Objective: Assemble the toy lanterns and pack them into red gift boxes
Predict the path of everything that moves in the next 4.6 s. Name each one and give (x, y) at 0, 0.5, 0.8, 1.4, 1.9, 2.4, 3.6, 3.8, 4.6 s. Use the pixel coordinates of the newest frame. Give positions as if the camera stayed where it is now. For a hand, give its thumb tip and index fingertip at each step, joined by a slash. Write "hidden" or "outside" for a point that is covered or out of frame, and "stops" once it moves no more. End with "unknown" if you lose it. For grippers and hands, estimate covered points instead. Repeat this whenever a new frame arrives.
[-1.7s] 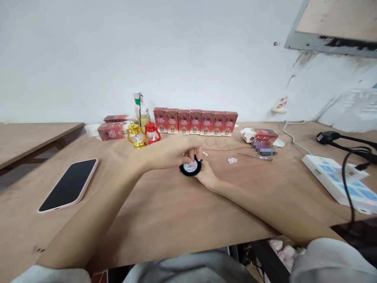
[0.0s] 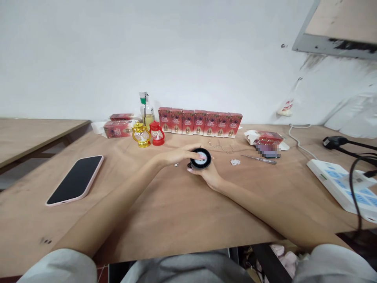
black toy lantern: (200, 159) (199, 154) (194, 152) (190, 154) (189, 153) (190, 152) (185, 145) (184, 144) (181, 141)
left hand: (206, 159)/(204, 159) (212, 153)/(213, 153) (199, 139)/(201, 142) (181, 151)/(184, 149) (178, 149)/(180, 149) (180, 147)/(181, 146) (176, 145)/(179, 139) (174, 145)/(178, 139) (174, 137)/(173, 136)
right hand: (187, 169)/(192, 157) (188, 169)/(190, 161) (189, 165)/(195, 157) (195, 157)/(201, 157) (194, 157)/(199, 157) (196, 155)/(199, 156) (214, 143)/(213, 148) (217, 144)/(218, 146) (205, 153)/(207, 154)

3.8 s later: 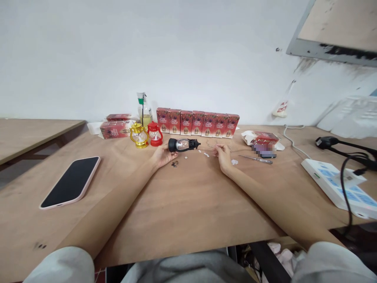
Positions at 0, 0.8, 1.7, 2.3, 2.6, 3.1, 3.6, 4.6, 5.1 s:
black toy lantern: (183, 145) (180, 142) (172, 142) (179, 143) (179, 144) (178, 143) (178, 143) stops
small white battery cover: hidden hidden (204, 158) (204, 158) (204, 158) (204, 158) (204, 158) (204, 158) (191, 185)
left hand: (173, 146)/(177, 140) (173, 138)/(171, 137) (176, 142)/(168, 137) (183, 149)/(180, 137) stops
right hand: (215, 145)/(216, 147) (204, 154)/(205, 155) (202, 149)/(204, 151) (198, 152)/(200, 151) (198, 152)/(200, 151) (205, 145)/(204, 148) (207, 163)/(206, 158) (206, 169)/(206, 156) (201, 183)/(198, 171)

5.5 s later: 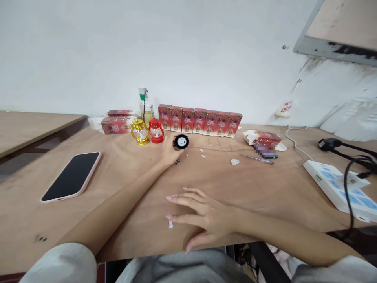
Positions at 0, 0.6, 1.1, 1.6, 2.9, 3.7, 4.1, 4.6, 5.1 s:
black toy lantern: (181, 141) (181, 142) (181, 141) (181, 142) (182, 141) (185, 145) (187, 150) (189, 149) (184, 148)
small white battery cover: (171, 225) (174, 244) hidden hidden hidden hidden (189, 151) stops
left hand: (184, 148)/(182, 135) (183, 148)/(182, 136) (184, 147)/(182, 136) (184, 148)/(183, 135) (185, 148)/(182, 136) (188, 151)/(185, 139) (190, 154)/(190, 143) stops
right hand: (187, 254)/(169, 221) (176, 262)/(165, 250) (174, 262)/(169, 259) (177, 255)/(177, 256) (175, 257)/(175, 258) (217, 169)/(208, 169) (194, 155)/(190, 157) stops

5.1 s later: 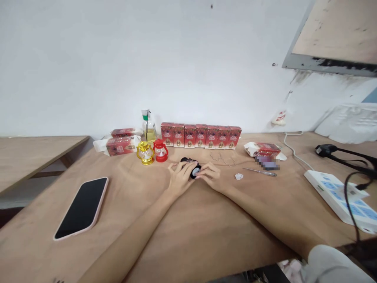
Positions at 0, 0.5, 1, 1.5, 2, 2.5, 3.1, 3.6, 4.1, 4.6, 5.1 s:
right hand: (199, 175)/(196, 175) (198, 174)/(198, 163) (199, 174)/(198, 166) (197, 175)/(198, 166) (197, 174)/(200, 168) (199, 172)/(197, 174) (198, 172)/(196, 173) (201, 172)/(198, 173) (203, 173)/(199, 175) stops

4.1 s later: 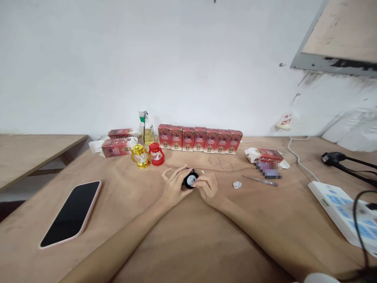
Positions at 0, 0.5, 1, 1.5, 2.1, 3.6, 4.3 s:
black toy lantern: (190, 178) (191, 179) (188, 178) (190, 178) (187, 176) (176, 165) (172, 164)
small white battery cover: (191, 181) (193, 181) (191, 180) (193, 182) (193, 182) (169, 171) hidden
left hand: (194, 184)/(193, 171) (194, 184)/(193, 173) (194, 184)/(193, 172) (194, 185)/(193, 173) (194, 186)/(196, 173) (179, 168)/(170, 161) (167, 159)/(166, 160)
right hand: (198, 183)/(194, 184) (198, 183)/(194, 185) (195, 183)/(193, 186) (192, 185)/(195, 172) (192, 187)/(193, 175) (208, 167)/(210, 162) (211, 165)/(215, 154)

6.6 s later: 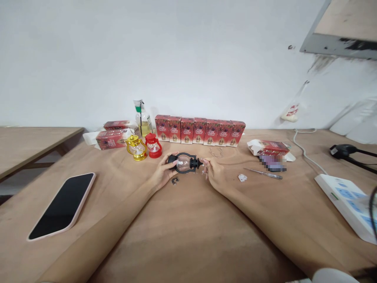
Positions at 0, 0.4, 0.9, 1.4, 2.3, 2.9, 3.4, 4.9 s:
left hand: (178, 162)/(177, 154) (178, 163)/(177, 154) (179, 162)/(181, 157) (179, 162)/(183, 157) (180, 162)/(183, 157) (180, 162)/(183, 157) (176, 161)/(179, 155) (187, 172)/(185, 162)
right hand: (207, 161)/(200, 162) (207, 161)/(200, 162) (204, 164)/(201, 161) (204, 164)/(203, 165) (204, 166)/(202, 166) (203, 167)/(201, 165) (201, 168)/(200, 167) (191, 140)/(193, 139)

